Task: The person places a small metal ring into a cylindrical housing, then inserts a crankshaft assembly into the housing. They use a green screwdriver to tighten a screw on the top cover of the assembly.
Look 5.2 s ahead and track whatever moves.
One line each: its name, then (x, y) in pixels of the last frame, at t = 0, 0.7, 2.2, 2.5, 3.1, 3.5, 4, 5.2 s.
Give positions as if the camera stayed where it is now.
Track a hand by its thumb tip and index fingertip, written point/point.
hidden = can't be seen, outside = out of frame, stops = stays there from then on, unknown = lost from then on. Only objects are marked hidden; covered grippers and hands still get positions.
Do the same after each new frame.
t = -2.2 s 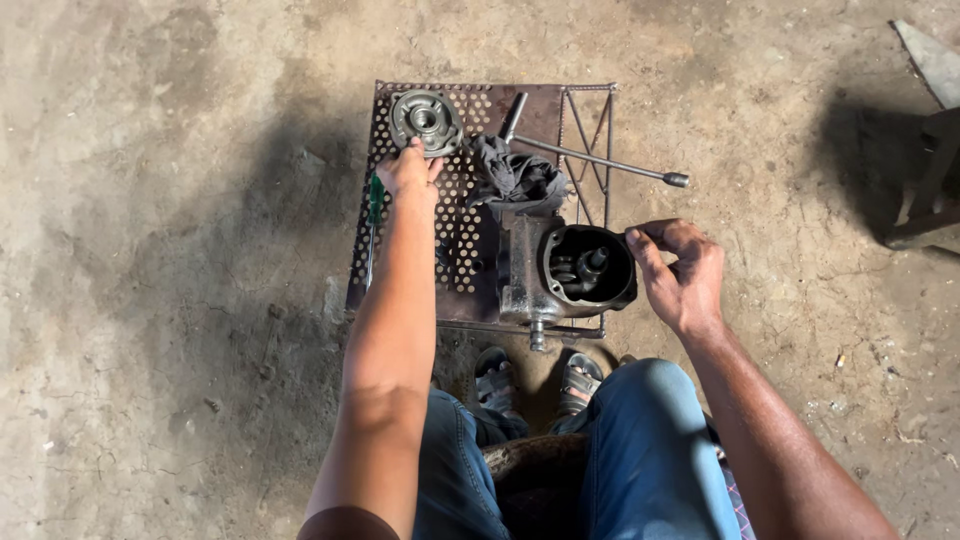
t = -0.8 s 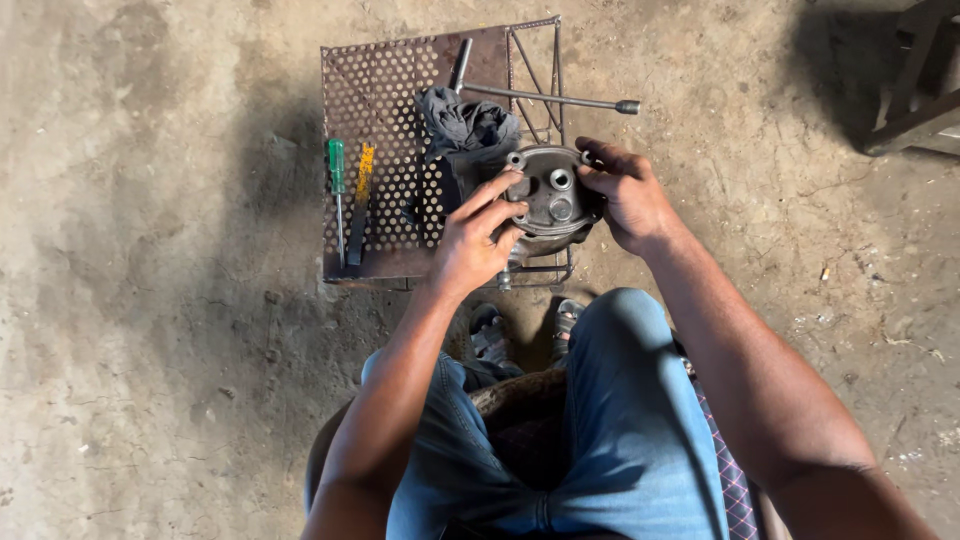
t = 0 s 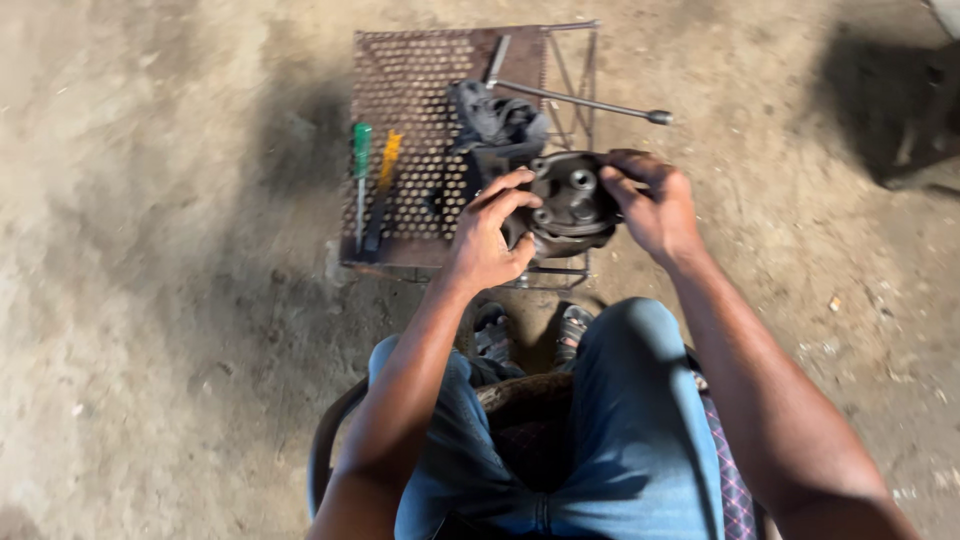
green-handled screwdriver: (360, 183) (356, 183) (616, 103) (592, 120) (603, 135) (574, 141) (576, 156) (575, 154)
left hand: (528, 232)/(532, 207) (370, 210)/(359, 200) (575, 253)/(555, 143) (573, 252)/(553, 145) (573, 254)/(551, 149) stops
right hand: (607, 173)/(604, 160) (622, 162)/(623, 152) (620, 114)/(669, 49) (580, 107)/(610, 40) (619, 115)/(636, 64) (585, 93)/(590, 71) (609, 102)/(617, 74) (625, 90)/(635, 65)

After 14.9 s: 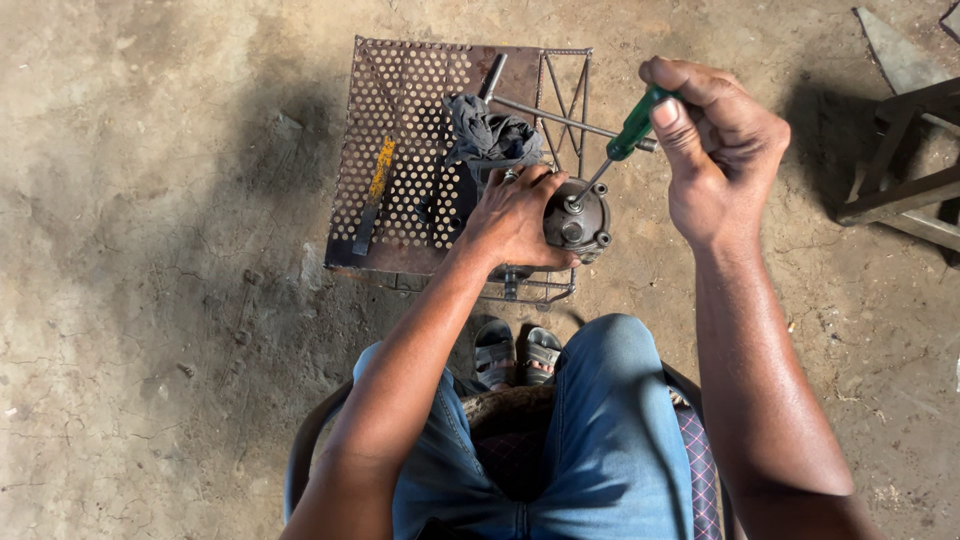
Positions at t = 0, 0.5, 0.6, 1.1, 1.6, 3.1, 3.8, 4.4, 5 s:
green-handled screwdriver: (614, 154) (614, 159) (614, 157) (613, 156) (614, 157) (620, 154) (719, 268) (640, 323) (565, 355)
left hand: (567, 269)/(558, 175) (567, 268)/(558, 174) (567, 268)/(559, 174) (568, 268)/(556, 174) (569, 269)/(558, 175) (567, 270)/(558, 177) (486, 150)/(485, 133) (431, 220)/(418, 215) (426, 220)/(417, 215)
right hand: (647, 109)/(657, 82) (638, 113)/(653, 86) (646, 113)/(656, 86) (644, 111)/(653, 86) (641, 118)/(652, 93) (670, 95)/(679, 61) (637, 254)/(640, 226) (558, 337)/(564, 337) (520, 394)/(518, 398)

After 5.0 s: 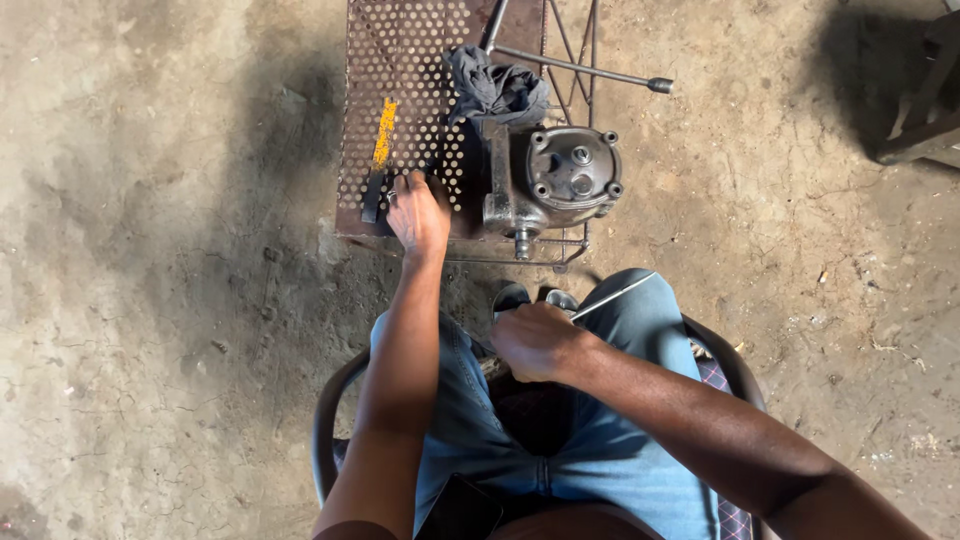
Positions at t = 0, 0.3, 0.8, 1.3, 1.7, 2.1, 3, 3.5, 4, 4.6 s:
green-handled screwdriver: (578, 314) (578, 310) (524, 301) (457, 291) (460, 248) (442, 176) (446, 185) (449, 192) stops
small dark bolt: hidden hidden hidden hidden hidden (384, 168) (514, 184) (655, 154) (629, 173) (627, 171)
left hand: (432, 185)/(422, 181) (409, 180)/(402, 178) (390, 175)/(395, 173) (414, 166)/(410, 161) (428, 163)/(417, 160) (390, 162)/(381, 153) (496, 180)/(476, 134) (575, 230)/(580, 109) (567, 225)/(565, 115) (568, 224)/(566, 114)
right hand: (534, 354)/(531, 358) (531, 349)/(527, 347) (468, 356)/(469, 327) (458, 351)/(457, 331) (451, 318)/(447, 287) (436, 247)/(432, 227) (522, 216)/(512, 171) (647, 171)/(649, 151) (633, 181)/(636, 170) (637, 185)/(629, 164)

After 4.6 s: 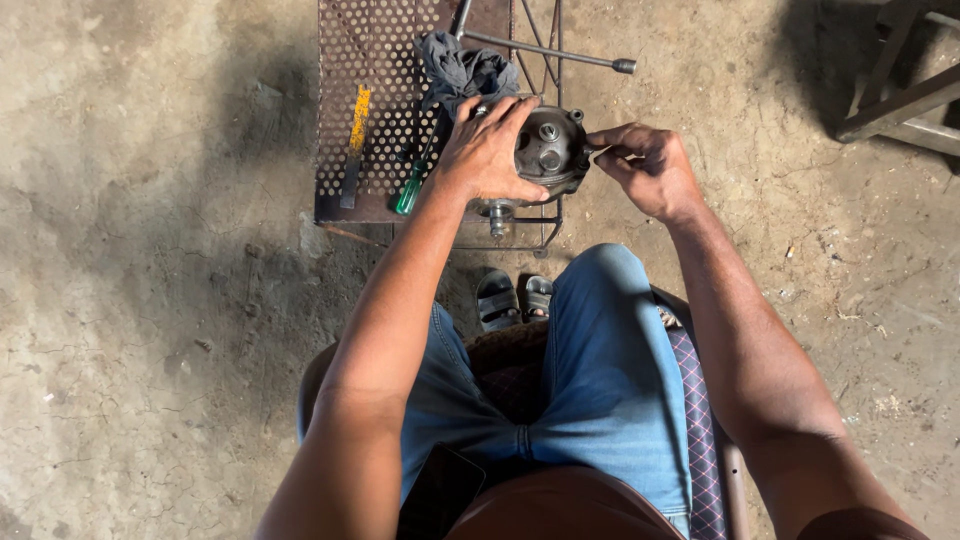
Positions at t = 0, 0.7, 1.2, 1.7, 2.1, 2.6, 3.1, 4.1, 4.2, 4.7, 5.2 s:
small dark bolt: (590, 150) (584, 160) (583, 162) (582, 166) (582, 166) (583, 167) (584, 169) (580, 175) (579, 179) (585, 178) (587, 179)
right hand: (600, 163)/(591, 143) (588, 168)/(583, 153) (585, 168)/(589, 154) (577, 179)/(582, 161) (580, 178)/(582, 160) (580, 180)/(583, 165) (585, 184)/(584, 164) (586, 190)/(582, 170) (584, 193)/(586, 176) (594, 194)/(592, 174) (597, 191)/(592, 172)

